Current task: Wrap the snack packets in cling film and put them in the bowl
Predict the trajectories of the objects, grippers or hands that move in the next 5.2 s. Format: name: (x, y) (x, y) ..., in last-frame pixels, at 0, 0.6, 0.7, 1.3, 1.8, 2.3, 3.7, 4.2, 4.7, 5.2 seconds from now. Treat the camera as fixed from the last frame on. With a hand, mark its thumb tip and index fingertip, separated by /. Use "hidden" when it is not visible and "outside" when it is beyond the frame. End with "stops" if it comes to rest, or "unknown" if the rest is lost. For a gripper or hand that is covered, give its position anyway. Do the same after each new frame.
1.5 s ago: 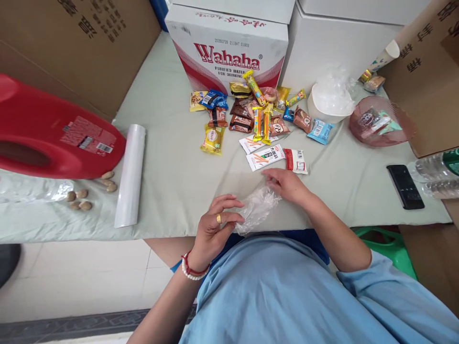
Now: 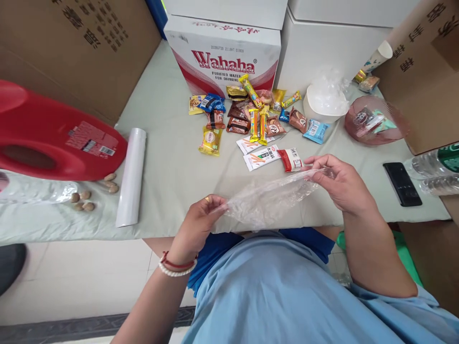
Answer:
clear cling film sheet: (271, 200) (255, 201) (252, 200) (248, 194) (250, 197) (251, 197) (237, 205) stops
pair of yellow snack bars: (258, 125) (258, 125) (258, 125) (258, 125) (258, 125) (258, 125) (243, 194) (247, 190) (252, 193) (260, 189)
left hand: (232, 205)/(226, 206) (185, 176)/(177, 165) (183, 176)/(180, 167) (237, 210)/(231, 186) (224, 198)/(221, 181) (226, 194)/(226, 177) (222, 189)/(223, 172) stops
right hand: (305, 173)/(311, 174) (284, 165)/(289, 165) (281, 166)/(286, 165) (275, 202)/(267, 192) (296, 209)/(283, 203) (296, 198)/(287, 196) (248, 200)/(242, 189) (250, 198)/(247, 183) (256, 199)/(251, 187) (262, 197)/(258, 184)

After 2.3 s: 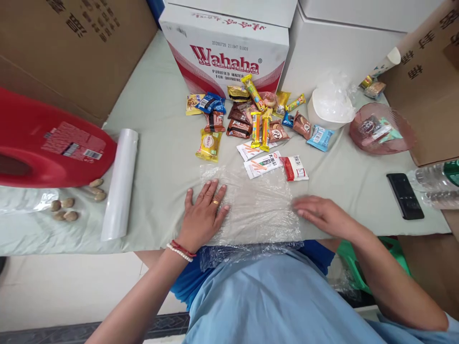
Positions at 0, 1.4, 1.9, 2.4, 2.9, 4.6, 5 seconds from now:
clear cling film sheet: (251, 210) (236, 219) stops
pair of yellow snack bars: (260, 131) (241, 204) (247, 200) (252, 203) (260, 199) (248, 208) (248, 208)
yellow snack bar: (254, 93) (254, 93) (254, 93) (254, 93) (254, 93) (249, 102) (251, 99)
left hand: (225, 204)/(225, 185) (220, 199)/(222, 179) (221, 199)/(222, 180) (223, 199)/(222, 180) (223, 199)/(223, 180) (219, 198)/(216, 178) (240, 265)/(240, 226)
right hand: (299, 211)/(289, 207) (248, 211)/(242, 199) (250, 209)/(247, 192) (256, 209)/(251, 196) (263, 207)/(259, 194) (257, 113)/(257, 101) (254, 109)/(256, 103)

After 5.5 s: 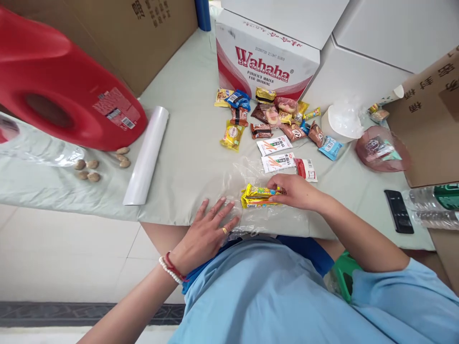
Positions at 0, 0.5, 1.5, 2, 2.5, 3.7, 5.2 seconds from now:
clear cling film sheet: (260, 203) (256, 204) (258, 200) (264, 197) (255, 191) (257, 187) (251, 183)
left hand: (227, 232)/(240, 220) (228, 228)/(234, 209) (218, 206)/(225, 184) (250, 193)/(248, 195) (216, 182)/(222, 178) (231, 206)/(230, 209) (250, 197)/(256, 190)
right hand: (271, 200)/(269, 193) (272, 214)/(268, 196) (287, 190)/(285, 191) (287, 189)/(285, 190) (283, 184)/(285, 185) (282, 182)/(285, 185) (259, 172)/(252, 165)

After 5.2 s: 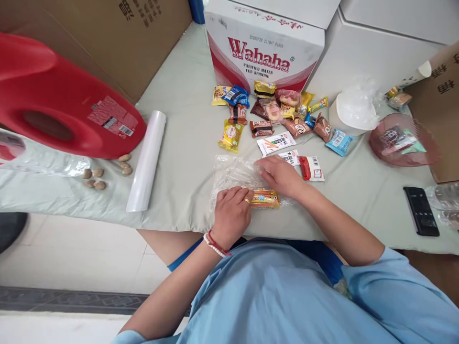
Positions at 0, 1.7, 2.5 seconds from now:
clear cling film sheet: (251, 184) (258, 192) (257, 194)

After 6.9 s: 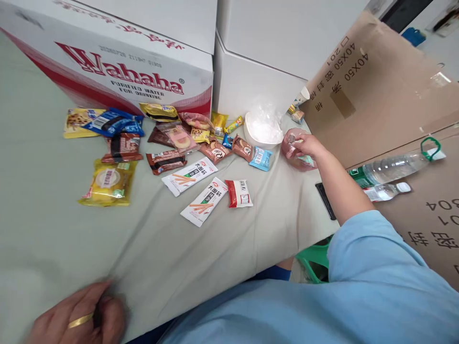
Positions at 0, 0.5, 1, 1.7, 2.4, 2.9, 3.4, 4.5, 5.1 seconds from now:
clear cling film sheet: (296, 140) (308, 141) stops
clear cling film sheet: hidden hidden (266, 122) (261, 145) (168, 313) (174, 306) (176, 272) (199, 250) (173, 268)
right hand: (290, 144)/(291, 141) (298, 152)/(297, 149) (274, 128)/(278, 131) (255, 163)/(262, 165) (253, 141)/(251, 135) (251, 137)/(251, 138) (195, 260)/(200, 255) (229, 236)/(230, 234) (205, 240)/(206, 238)

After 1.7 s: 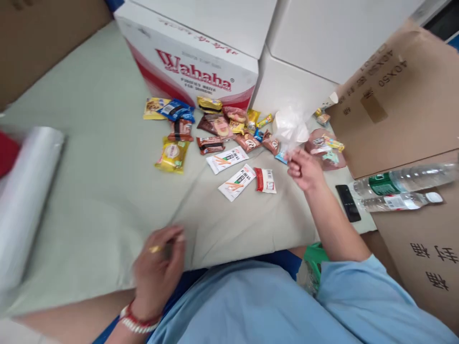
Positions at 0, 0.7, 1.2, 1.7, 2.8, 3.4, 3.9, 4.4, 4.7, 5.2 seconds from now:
clear cling film sheet: (294, 137) (209, 256) (214, 251) (216, 228) (233, 216) (214, 225) (216, 209) (217, 215) (196, 200) (238, 218)
left hand: (186, 236)/(186, 229) (188, 223)/(191, 221) (202, 224)/(202, 230) unknown
right hand: (287, 152)/(292, 156) (282, 136)/(280, 131) (283, 132)/(281, 133) (232, 221)/(233, 221) (257, 210)/(257, 211) (238, 210)/(238, 210) (275, 202)/(275, 200) (216, 189)/(210, 185) (242, 197)/(234, 197) (252, 251)/(242, 253)

